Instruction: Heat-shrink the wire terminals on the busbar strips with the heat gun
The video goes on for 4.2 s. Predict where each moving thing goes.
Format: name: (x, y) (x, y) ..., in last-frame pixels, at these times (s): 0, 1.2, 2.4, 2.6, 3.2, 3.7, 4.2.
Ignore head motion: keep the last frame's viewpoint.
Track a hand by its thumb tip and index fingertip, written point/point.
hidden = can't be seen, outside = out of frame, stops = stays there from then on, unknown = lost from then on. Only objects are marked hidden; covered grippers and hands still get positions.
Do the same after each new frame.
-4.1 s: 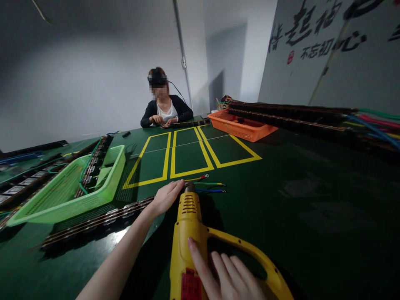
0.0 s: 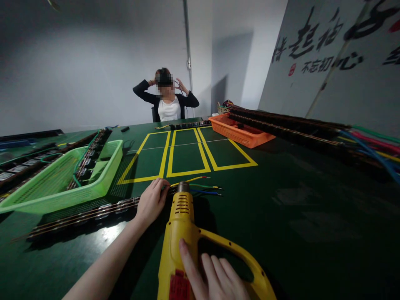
yellow heat gun: (181, 250) (205, 247) (215, 257) (206, 257) (189, 263) (226, 256) (199, 260)
left hand: (168, 187)/(170, 188) (171, 187)/(173, 186) (172, 189)/(175, 188) (174, 191)/(177, 188) stops
right hand: (203, 280)/(183, 244) (232, 277)/(215, 237) outside/(225, 236) outside/(217, 239) (222, 293)/(194, 250) (247, 296)/(238, 239) (231, 290)/(206, 245)

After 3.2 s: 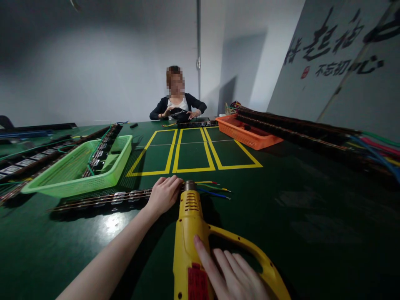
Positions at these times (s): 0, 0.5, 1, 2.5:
yellow heat gun: (193, 248) (228, 244) (203, 246) (226, 245)
right hand: (222, 276)/(198, 238) (245, 280)/(240, 229) (230, 275)/(210, 233) (236, 285)/(236, 227)

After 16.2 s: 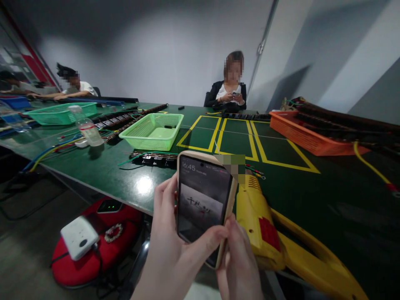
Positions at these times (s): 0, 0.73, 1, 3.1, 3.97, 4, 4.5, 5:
smartphone in beige case: (205, 208) (206, 208) (210, 207) (218, 224) (200, 226) (200, 226) (184, 225) (185, 225)
right hand: (228, 219)/(209, 209) (231, 207)/(211, 199) (236, 200)/(215, 189) (239, 250)/(253, 200) (239, 228)/(246, 189) (238, 228)/(245, 190) (237, 230)/(239, 194) (239, 227)/(227, 222)

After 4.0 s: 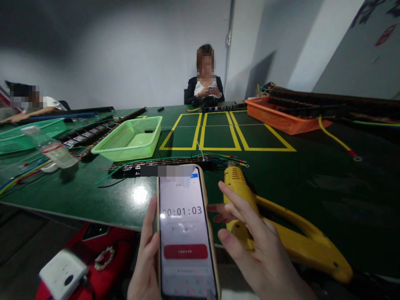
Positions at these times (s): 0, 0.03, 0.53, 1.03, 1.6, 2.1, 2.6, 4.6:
smartphone in beige case: (184, 235) (184, 235) (166, 239) (170, 238) (173, 236) (169, 237) (171, 235) hidden
left hand: (156, 229)/(153, 202) (157, 231)/(152, 203) (140, 239)/(137, 210) unknown
right hand: (221, 229)/(223, 187) (221, 229)/(222, 187) (219, 232)/(215, 193) (221, 228)/(208, 225) (229, 226)/(217, 235) (230, 228)/(221, 243) (229, 229)/(221, 245) unknown

